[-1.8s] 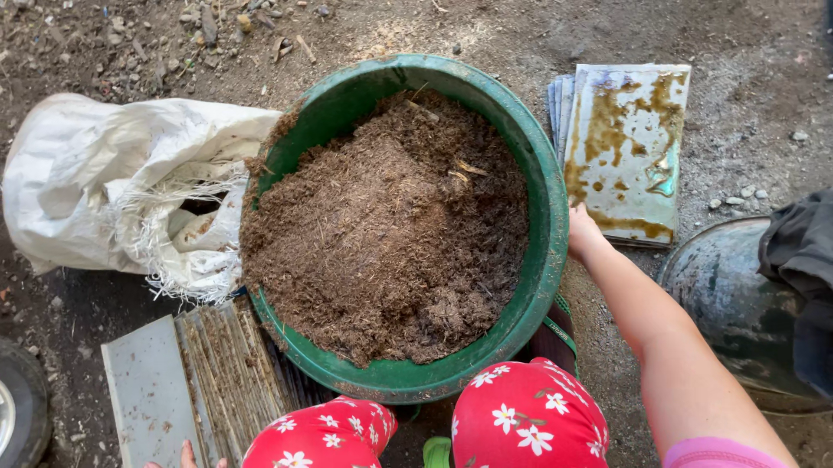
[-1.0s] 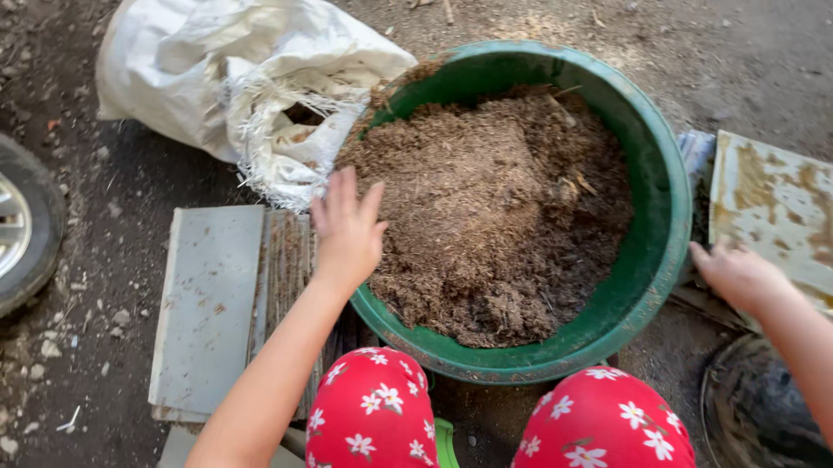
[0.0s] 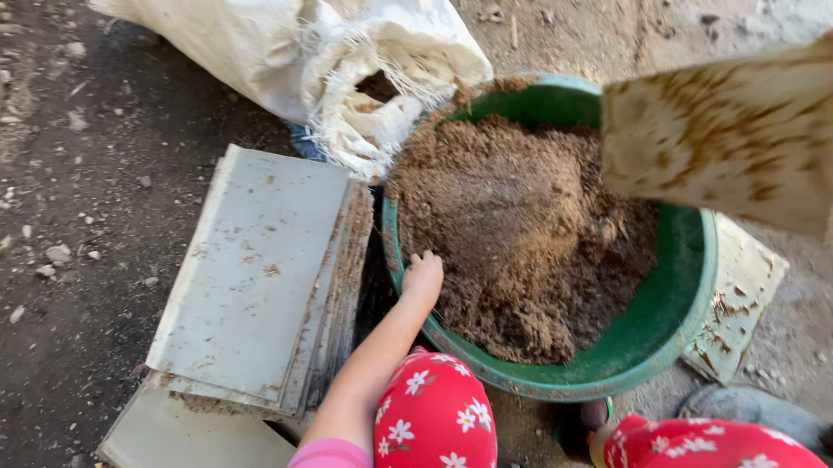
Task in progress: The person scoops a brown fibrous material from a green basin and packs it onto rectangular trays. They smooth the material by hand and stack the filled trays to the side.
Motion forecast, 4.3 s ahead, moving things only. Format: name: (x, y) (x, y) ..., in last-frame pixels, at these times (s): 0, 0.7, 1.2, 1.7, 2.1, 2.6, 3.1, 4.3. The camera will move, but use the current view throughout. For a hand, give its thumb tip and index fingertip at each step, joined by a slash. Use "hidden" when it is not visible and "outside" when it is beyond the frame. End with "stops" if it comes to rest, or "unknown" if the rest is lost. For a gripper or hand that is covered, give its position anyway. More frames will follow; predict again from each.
stained rectangular plastic sheet: (722, 137) (491, 177) (488, 183) (501, 228) (504, 230) (500, 236) (508, 238) (501, 243)
left hand: (432, 269)/(433, 258) (415, 234)/(411, 227) (427, 231)/(426, 223) (428, 264)/(427, 253) (417, 227)/(404, 216) (423, 251)/(406, 241) (422, 249)/(410, 240) (417, 253)/(400, 242)
right hand: (794, 114)/(801, 98) (465, 140)/(473, 130) (536, 296)/(578, 295) (472, 352)/(489, 313) (496, 307)/(494, 279) (464, 252)/(466, 235) (433, 222)/(428, 211) (503, 203)/(506, 202)

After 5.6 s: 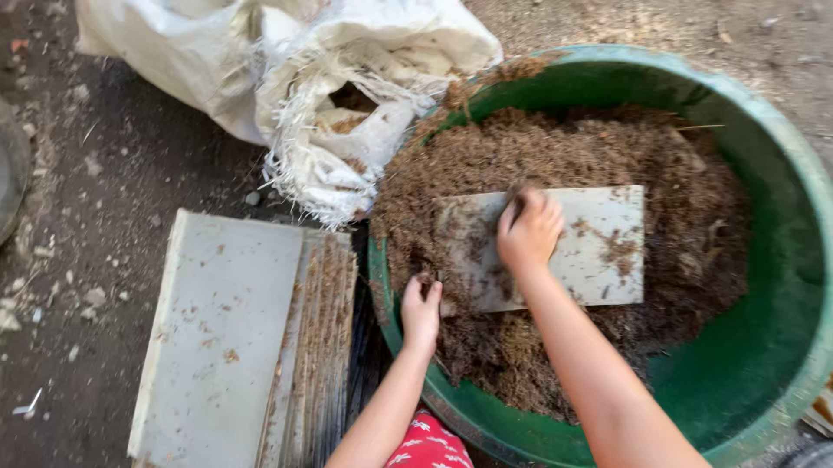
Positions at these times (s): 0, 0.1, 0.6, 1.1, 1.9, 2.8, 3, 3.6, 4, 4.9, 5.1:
stained rectangular plastic sheet: (539, 250) (548, 250) (562, 248) (561, 246) (528, 256) (527, 216) (529, 215) (536, 216) (539, 204) (524, 236) (511, 239)
left hand: (437, 285)/(428, 275) (439, 299)/(438, 291) (463, 308)/(464, 294) (462, 307)/(460, 294) (444, 282)/(430, 265) (440, 248)/(457, 232) (432, 284)/(410, 259) (462, 277)/(433, 271) (462, 272)/(442, 265) (423, 312)/(414, 296) (423, 309)/(409, 289)
right hand: (507, 210)/(523, 195) (497, 188)/(511, 176) (464, 289)/(454, 276) (473, 306)/(468, 295) (631, 207)/(639, 203) (551, 348)/(602, 320) (530, 384)/(572, 337) (500, 374)/(508, 324) (460, 269)/(468, 237) (464, 231)/(458, 210) (590, 155)/(592, 138)

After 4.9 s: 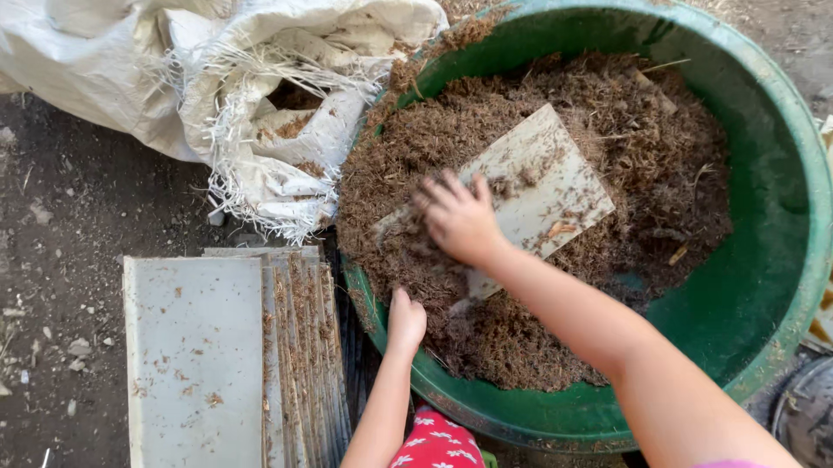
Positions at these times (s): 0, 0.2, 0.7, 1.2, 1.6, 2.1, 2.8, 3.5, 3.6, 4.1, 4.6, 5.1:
stained rectangular plastic sheet: (501, 205) (488, 210) (504, 201) (505, 203) (520, 186) (519, 180) (523, 192) (510, 199) (511, 196) (499, 198) (512, 199) (514, 201)
left hand: (414, 300)/(402, 284) (413, 297)/(396, 279) (412, 295)/(394, 278) (417, 296)/(401, 279) (447, 277)/(437, 258) (458, 287)/(455, 271) (448, 290)/(446, 283) (442, 297)/(430, 283) (440, 296)/(429, 282) (436, 295)/(417, 283) (449, 289)/(432, 278) (431, 279)/(427, 259)
right hand: (438, 213)/(427, 192) (555, 109)/(554, 91) (440, 195)/(431, 165) (619, 186)/(617, 151) (581, 302)/(605, 269) (472, 293)/(457, 264) (424, 278)/(428, 268) (514, 211)/(527, 181) (465, 255)/(470, 222) (610, 183)/(628, 157) (562, 281)/(598, 262) (500, 338)/(525, 300)

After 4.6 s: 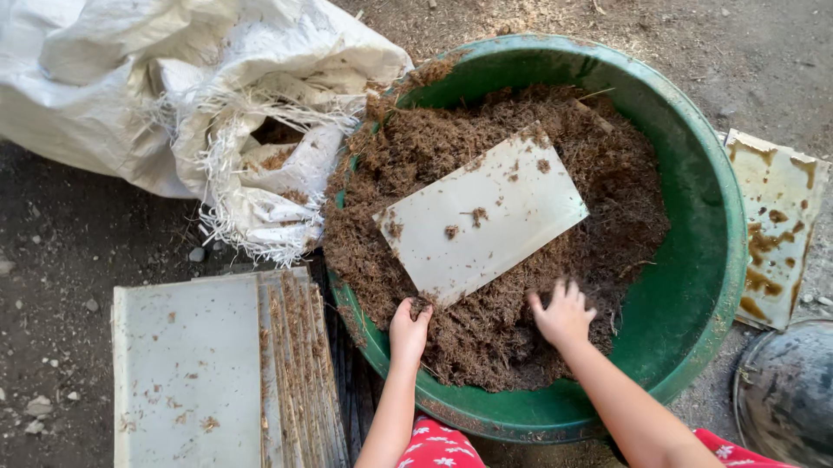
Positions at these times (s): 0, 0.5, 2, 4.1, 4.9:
stained rectangular plastic sheet: (480, 216) (485, 214) (470, 191) outside hidden
left hand: (430, 305)/(412, 297) (412, 295)/(407, 277) (397, 177)/(389, 179) outside (368, 333)/(367, 313)
right hand: (533, 289)/(563, 269) (482, 349)/(502, 311) (591, 223)/(591, 193) unknown

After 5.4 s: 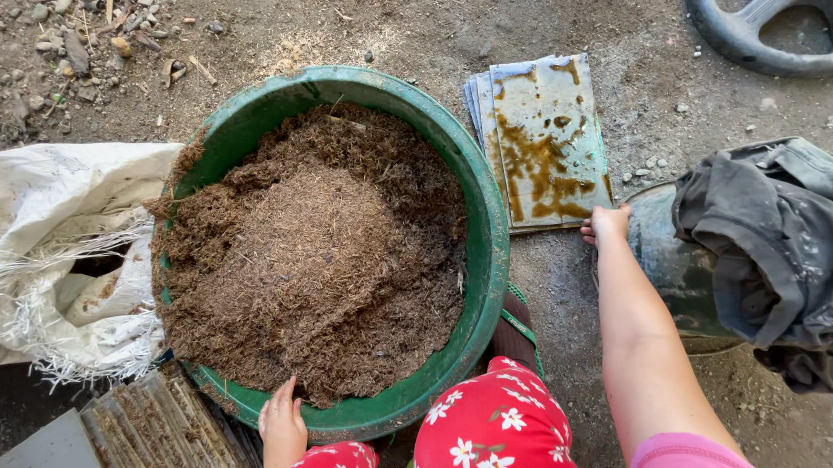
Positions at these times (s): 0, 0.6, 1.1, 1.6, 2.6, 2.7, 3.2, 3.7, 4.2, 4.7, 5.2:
stained rectangular plastic sheet: (549, 142) (544, 143) (571, 93) (402, 66) (304, 220) (304, 220) (304, 220) (314, 224) (308, 225) (322, 226) (349, 235)
left hand: (299, 400)/(291, 375) (302, 396)/(294, 374) (334, 377)/(304, 335) (345, 367)/(303, 325) (399, 345)/(366, 327) (394, 342)/(365, 328) (244, 326)/(215, 327) (272, 328)/(263, 325) (280, 325)/(287, 315) (306, 318)/(284, 316) (317, 340)/(298, 335)
right hand: (595, 204)/(624, 197) (570, 207)/(598, 216) (623, 80)/(632, 66) (457, 74)/(449, 75) (359, 317)/(396, 292) (355, 330)/(386, 298) (252, 314)/(249, 266) (333, 188)/(327, 167) (278, 311)/(261, 300) (345, 220)/(335, 203) (263, 261)/(254, 256)

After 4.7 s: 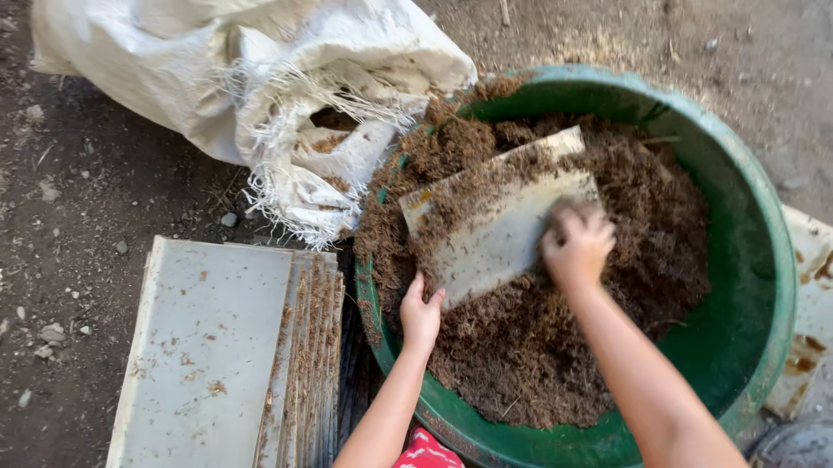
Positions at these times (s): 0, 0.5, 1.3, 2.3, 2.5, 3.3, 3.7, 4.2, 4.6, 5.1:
stained rectangular plastic sheet: (501, 217) (517, 241) (499, 249) (525, 256) (524, 251) (530, 250) (533, 256) (521, 259) stops
left hand: (444, 291)/(418, 271) (434, 314)/(413, 294) (428, 315)/(408, 295) (432, 300)/(413, 289) (436, 300)/(417, 288) (409, 292)/(423, 295) (436, 314)/(429, 298) (435, 318)/(425, 306) (430, 314)/(421, 301) (433, 310)/(425, 301)
right hand: (548, 235)/(553, 215) (453, 217)/(449, 207) (548, 185)/(562, 172) (602, 323)/(617, 306) (542, 351)/(571, 343) (458, 291)/(481, 249) (446, 201)/(454, 178) (602, 247)/(625, 232) (428, 276)/(428, 243) (620, 272)/(644, 252)

